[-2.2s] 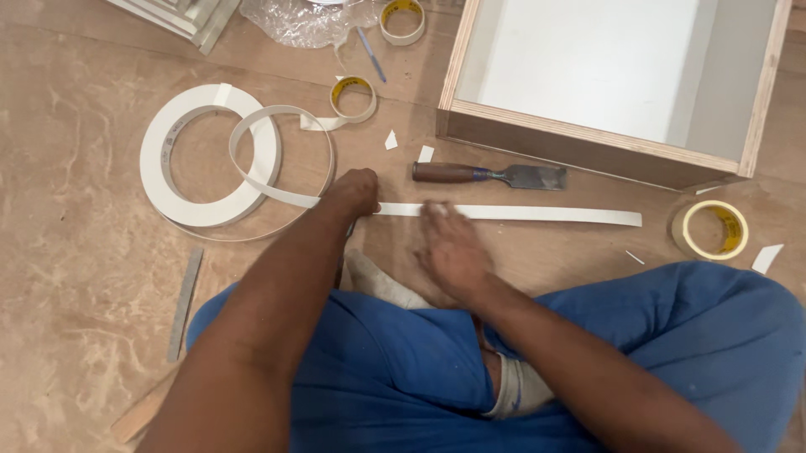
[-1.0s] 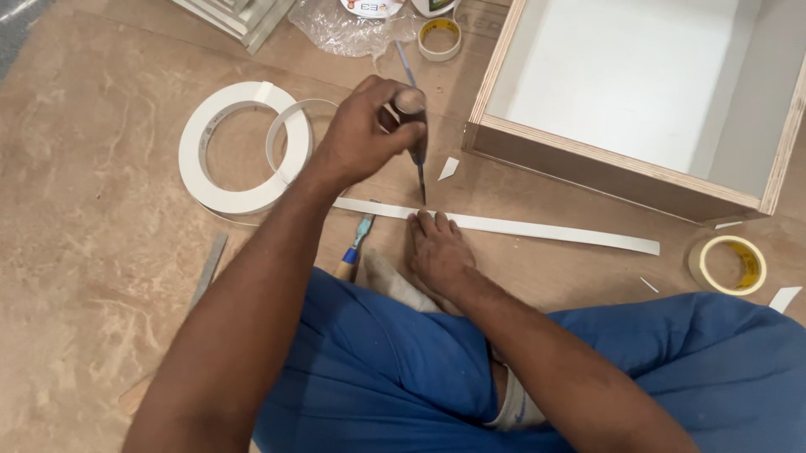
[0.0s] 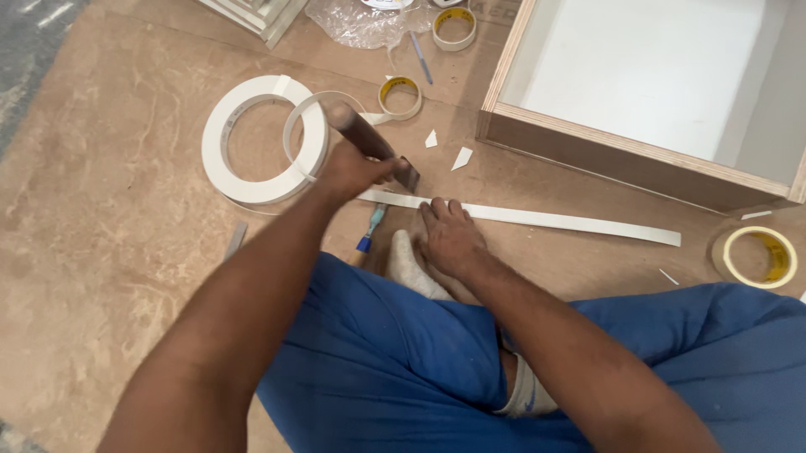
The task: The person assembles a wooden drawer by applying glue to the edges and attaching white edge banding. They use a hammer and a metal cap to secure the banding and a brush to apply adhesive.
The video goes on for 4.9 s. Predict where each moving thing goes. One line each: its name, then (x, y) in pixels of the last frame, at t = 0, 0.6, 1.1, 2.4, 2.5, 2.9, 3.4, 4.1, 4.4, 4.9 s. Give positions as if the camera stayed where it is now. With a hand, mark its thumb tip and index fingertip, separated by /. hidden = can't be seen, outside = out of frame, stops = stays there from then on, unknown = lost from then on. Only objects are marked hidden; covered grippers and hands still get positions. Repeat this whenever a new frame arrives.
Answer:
wide chisel with dark brown handle: (375, 146) (377, 174) (379, 180) (387, 173) (398, 170) (400, 171) (405, 169) (407, 165) (404, 166) (445, 108)
hammer with wooden handle: (173, 352) (173, 352) (173, 352) (173, 352) (173, 352) (173, 352) (198, 235) (262, 124) (281, 151) (233, 324)
left hand: (397, 166)/(385, 157) (398, 199)/(393, 191) (402, 201)/(402, 194) (392, 205)/(396, 170) (347, 204)/(347, 170) (298, 304)/(289, 289) (220, 262)/(207, 227) (313, 172)/(310, 114) (306, 179)/(303, 140) (247, 332)/(228, 308)
right hand: (420, 242)/(424, 203) (417, 238)/(416, 203) (418, 233)/(414, 204) (375, 192)/(378, 159) (383, 191)/(385, 158) (388, 192)/(392, 159) (393, 188)/(395, 159) (395, 186)/(398, 159) (392, 187)/(397, 160) (483, 34)/(478, 34)

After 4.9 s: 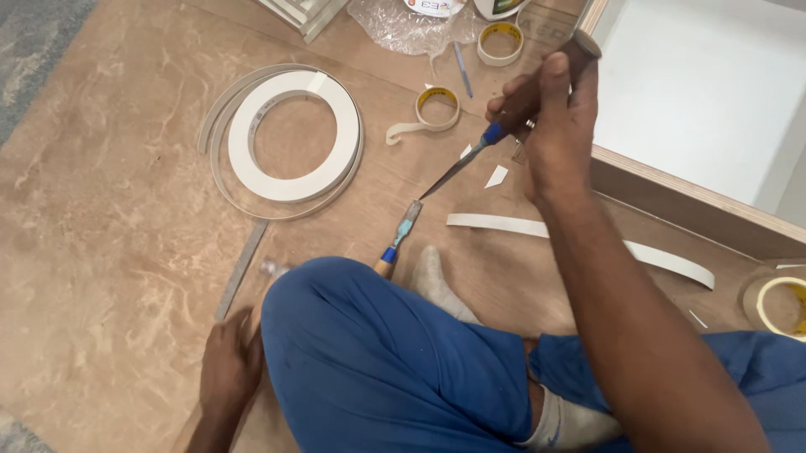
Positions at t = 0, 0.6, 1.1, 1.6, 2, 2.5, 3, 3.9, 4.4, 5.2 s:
wide chisel with dark brown handle: (496, 131) (382, 185) (333, 240) stops
hammer with wooden handle: (252, 325) (245, 350) (238, 374) (238, 374) (238, 374) (238, 374) hidden hidden hidden hidden
roll of white edge banding: (293, 136) (293, 136) (293, 136) (296, 129) (292, 135) (289, 134) (341, 142) (353, 144) (352, 143) (370, 140)
cut strip of white edge banding: hidden hidden hidden (538, 190) (447, 163) (470, 261) stops
cut strip of white edge banding: (592, 237) (592, 237) (591, 236) (554, 182) (491, 151) (554, 129) (784, 218) (797, 234) (790, 235) outside
left hand: (261, 332)/(243, 306) (339, 234)/(328, 232) (259, 317)/(257, 318) (348, 182)/(336, 177) (366, 168)/(371, 151) (412, 237)/(431, 196) (577, 250)/(566, 242) (577, 239)/(549, 240) (568, 243)/(534, 244) (545, 241)/(532, 245)
right hand: (554, 64)/(542, 61) (425, 144)/(426, 138) (509, 221)/(512, 208) (477, 161)/(488, 143) (480, 113)/(466, 129) (592, 63)/(589, 48) outside/(802, 154) outside outside outside

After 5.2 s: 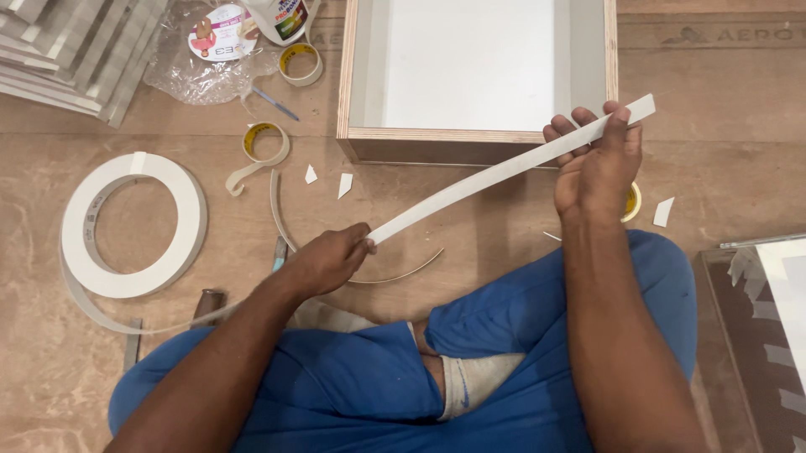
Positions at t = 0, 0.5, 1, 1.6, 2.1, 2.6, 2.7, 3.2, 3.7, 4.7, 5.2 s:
roll of white edge banding: (133, 224) (137, 225) (135, 223) (152, 219) (110, 226) (111, 223) (114, 221) (111, 225) (105, 224) (100, 232) (99, 235)
cut strip of white edge banding: (510, 169) (502, 175) (499, 176) (480, 203) (516, 206) (516, 206) (513, 206) (509, 208) (515, 210) (511, 214) hidden
thick masking tape roll with yellow core: (628, 201) (628, 201) (628, 201) (628, 201) (628, 201) (671, 190) (681, 188) (680, 186) (658, 203) stops
left hand: (369, 242)/(365, 248) (361, 245)/(362, 255) (359, 247)/(363, 253) (369, 224)/(373, 213) (396, 216)/(392, 210) (394, 213)/(387, 205) (396, 214)/(388, 206) (374, 219)/(366, 214) (396, 220)/(389, 215) (394, 228)/(395, 211) (388, 226)/(389, 208)
right hand: (627, 111)/(610, 107) (614, 116)/(609, 103) (609, 119)/(606, 109) (581, 180)/(573, 178) (620, 191)/(622, 192) (609, 199)/(618, 203) (608, 197)/(623, 201) (611, 197)/(637, 199) (611, 198)/(632, 202) (583, 208)/(615, 222) (408, 256)/(396, 233)

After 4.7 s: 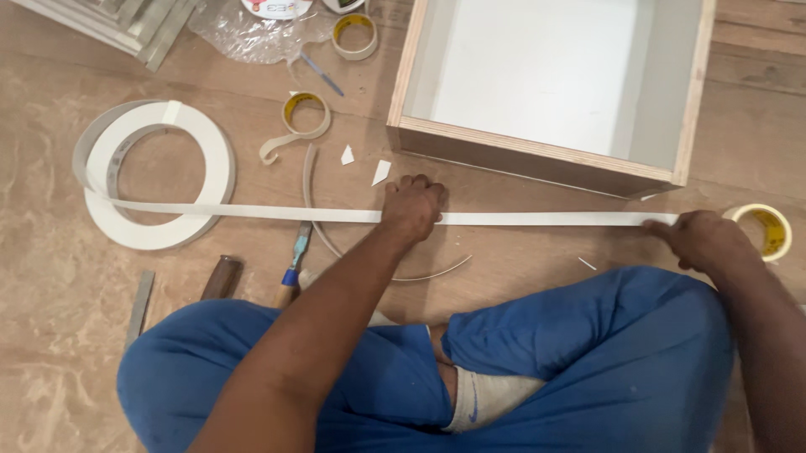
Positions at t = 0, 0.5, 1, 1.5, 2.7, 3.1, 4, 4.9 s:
wide chisel with dark brown handle: (222, 278) (222, 278) (222, 278) (222, 278) (371, 206) (362, 216) (381, 204) (396, 200)
left hand: (438, 215)/(441, 198) (432, 212)/(435, 193) (224, 212)/(214, 220) (204, 333)/(199, 337) (402, 215)/(396, 209) (405, 220)/(390, 223) (417, 220)/(417, 213) (426, 224)/(422, 213)
right hand: (641, 226)/(673, 246) (452, 247)/(443, 221) (450, 252)/(439, 218) (448, 255)/(432, 218) (439, 238)/(429, 228) (438, 239)/(428, 224) (433, 233)/(429, 225) (438, 239)/(431, 223)

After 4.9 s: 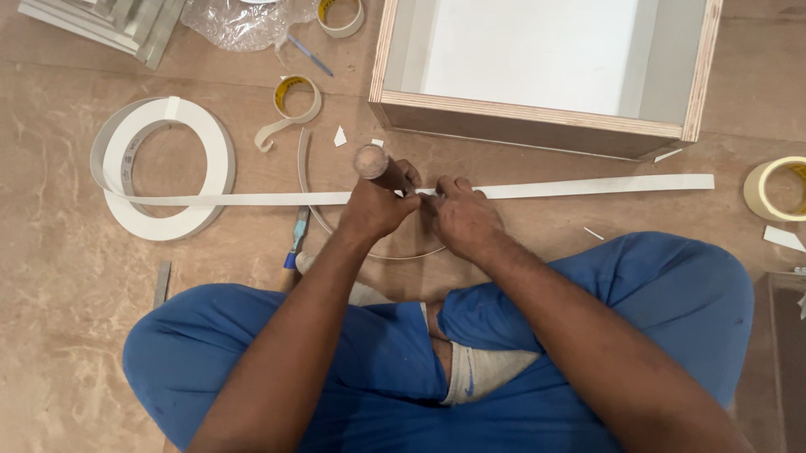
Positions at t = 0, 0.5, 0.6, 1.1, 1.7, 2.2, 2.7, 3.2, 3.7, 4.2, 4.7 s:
wide chisel with dark brown handle: (390, 176) (405, 168) (404, 166) (416, 173) (421, 172) (422, 170) (427, 164) (424, 161) (320, 141) (259, 135) (276, 154)
hammer with wooden handle: (169, 448) (169, 448) (169, 448) (169, 448) (137, 359) (107, 278) (275, 181) (267, 139) (220, 147) (222, 151) (238, 151)
cut strip of white edge banding: hidden (590, 186) (590, 186) (590, 186) (590, 186) (590, 186) (590, 186) (590, 186) (590, 186) (590, 186) (589, 165)
left hand: (418, 199)/(413, 188) (428, 193)/(419, 185) (427, 197)/(420, 180) (146, 289)/(121, 262) (200, 400)/(162, 386) (130, 303)/(102, 272) (288, 207)/(278, 164) (277, 165)/(264, 125) (250, 132)/(231, 109) (237, 133)/(230, 108) (391, 226)/(387, 207)
right hand: (434, 214)/(427, 198) (386, 200)/(392, 134) (383, 193)/(394, 146) (392, 197)/(395, 163) (398, 195)/(401, 164) (399, 197)/(400, 164) (403, 190)/(406, 159) (400, 188)/(403, 157) (275, 63)/(303, 69) (277, 97)/(286, 111) (522, 167)/(518, 143)

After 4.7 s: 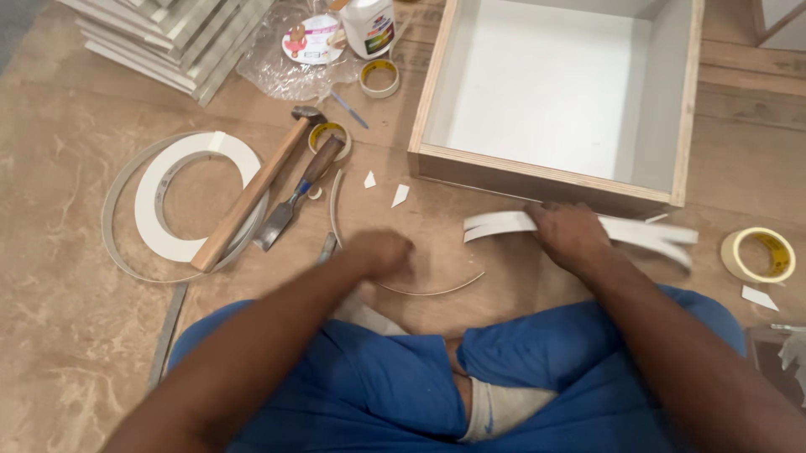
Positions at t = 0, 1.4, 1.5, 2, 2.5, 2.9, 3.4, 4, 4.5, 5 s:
cut strip of white edge banding: (371, 283) (718, 224) (739, 174) stops
cut strip of white edge banding: (582, 232) (723, 231) (750, 175) stops
cut strip of white edge banding: (582, 223) (729, 235) (759, 176) stops
plywood drawer with white interior: (557, 91) (572, 78) (564, 80) (550, 94) (557, 100) (546, 113) (551, 93) stops
left hand: (405, 270)/(402, 251) (597, 210)/(572, 195) (593, 212)/(568, 198) (582, 220)/(557, 205) outside outside (436, 64)/(418, 54) (414, 60)/(399, 94) outside (433, 203)/(423, 224)
right hand: (532, 227)/(529, 205) (755, 133)/outside (712, 132)/(768, 108) (641, 118)/(697, 71) (678, 50)/outside (665, 54)/(707, 5) (659, 93)/(703, 61) (580, 179)/(625, 146) (494, 145)/(517, 154) (470, 33)/(474, 52)

